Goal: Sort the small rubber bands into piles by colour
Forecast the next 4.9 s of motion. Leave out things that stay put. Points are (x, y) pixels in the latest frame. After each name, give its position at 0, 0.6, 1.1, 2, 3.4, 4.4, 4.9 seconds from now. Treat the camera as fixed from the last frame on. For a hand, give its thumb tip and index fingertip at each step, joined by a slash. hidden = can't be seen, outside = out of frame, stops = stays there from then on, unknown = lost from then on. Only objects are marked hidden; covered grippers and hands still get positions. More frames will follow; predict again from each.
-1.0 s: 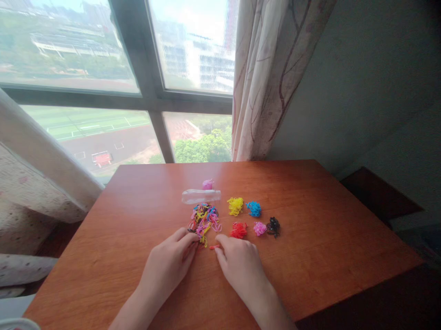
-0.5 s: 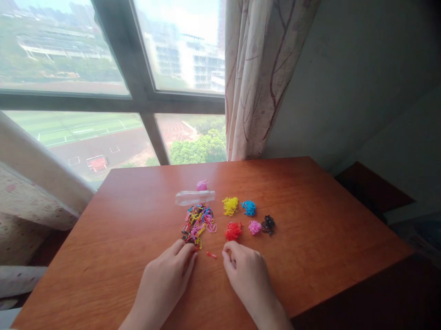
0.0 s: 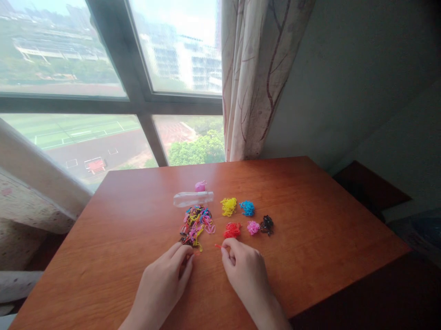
red rubber band: (196, 254) (227, 234) hidden hidden hidden hidden hidden
yellow rubber band: (200, 247) (200, 247) (200, 247) (228, 213) hidden hidden hidden
yellow rubber band: hidden hidden hidden hidden (208, 242) (230, 205) hidden
left hand: (191, 256)/(193, 259) (220, 236)/(223, 240) (197, 227)/(197, 226) (183, 250)/(190, 249) (194, 233)/(195, 236) (185, 232)/(188, 229) (179, 243)/(184, 242)
right hand: (227, 249)/(224, 253) (245, 247)/(239, 246) (229, 258)/(223, 255) (231, 217)/(229, 220) (210, 248)/(209, 247) (233, 206)/(232, 210) (212, 232)/(215, 235)

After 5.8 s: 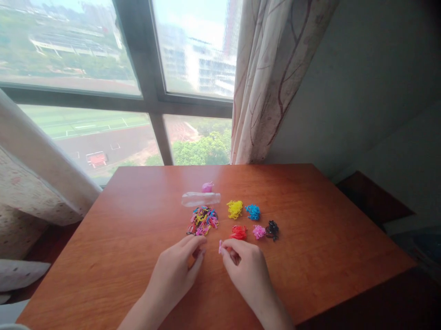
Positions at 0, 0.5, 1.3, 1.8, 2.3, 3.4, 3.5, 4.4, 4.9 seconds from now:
pink rubber band: (220, 247) (232, 252) (267, 232) hidden hidden hidden hidden hidden hidden
pink rubber band: (203, 251) (214, 251) (227, 251) (261, 229) (256, 240) hidden hidden hidden hidden
black rubber band: hidden hidden hidden hidden hidden (204, 253) (209, 255) (280, 237) (271, 234)
left hand: (200, 250)/(206, 247) (206, 255)/(210, 259) (219, 250)/(223, 256) (258, 233)/(256, 237) (225, 226)/(226, 230) (189, 250)/(196, 252) (189, 252)/(194, 254) (191, 257)/(194, 260) (192, 254)/(194, 256)
right hand: (227, 249)/(222, 256) (237, 251)/(232, 258) (272, 234)/(267, 235) (279, 248)/(272, 249) (266, 250)/(258, 251) (211, 256)/(207, 259) (217, 256)/(212, 262) (284, 235)/(281, 238) (276, 238)/(272, 238)

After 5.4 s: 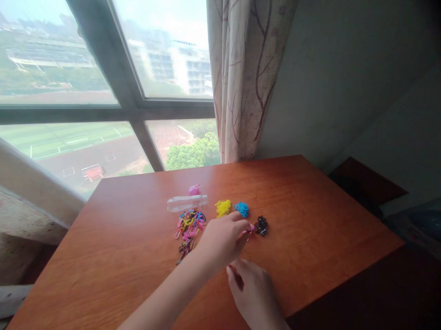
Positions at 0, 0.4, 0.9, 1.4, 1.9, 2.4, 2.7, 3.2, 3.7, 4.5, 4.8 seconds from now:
black rubber band: (251, 231) (267, 225) hidden hidden hidden hidden hidden hidden hidden hidden hidden
black rubber band: hidden hidden hidden (186, 263) (196, 265) (262, 230) hidden hidden hidden hidden hidden
black rubber band: hidden hidden hidden (180, 261) (192, 268) (203, 266) (219, 260) (264, 223) (259, 238) hidden hidden
left hand: (244, 234)/(248, 236) (263, 226)/(263, 226) (189, 237)/(192, 239) (173, 267)/(178, 267) (189, 271)/(194, 272) (195, 271)/(200, 275) (212, 262)/(218, 266) (260, 231)/(260, 233) (228, 229)/(228, 231) (175, 260)/(176, 262) (174, 265)/(178, 264)
right hand: (234, 267)/(228, 277) (235, 274)/(229, 283) (200, 282)/(195, 283) (195, 269)/(189, 272) (205, 272)/(197, 275) (265, 234)/(262, 233) (270, 233)/(268, 230) (275, 246)/(272, 243) (265, 250)/(260, 249) (200, 258)/(197, 252) (203, 258)/(199, 260)

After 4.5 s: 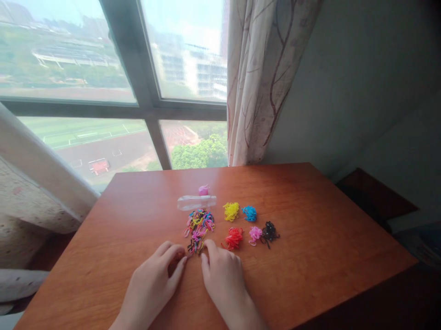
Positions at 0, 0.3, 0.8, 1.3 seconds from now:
black rubber band: (201, 251) (204, 253) (273, 237) hidden
black rubber band: hidden (190, 257) (189, 257) (198, 253)
left hand: (184, 257)/(185, 259) (183, 261)/(187, 261) (183, 259)/(185, 263) (194, 256)/(196, 259)
right hand: (208, 257)/(205, 251) (211, 257)/(207, 259) (276, 238)/(275, 241) (268, 251)/(260, 246)

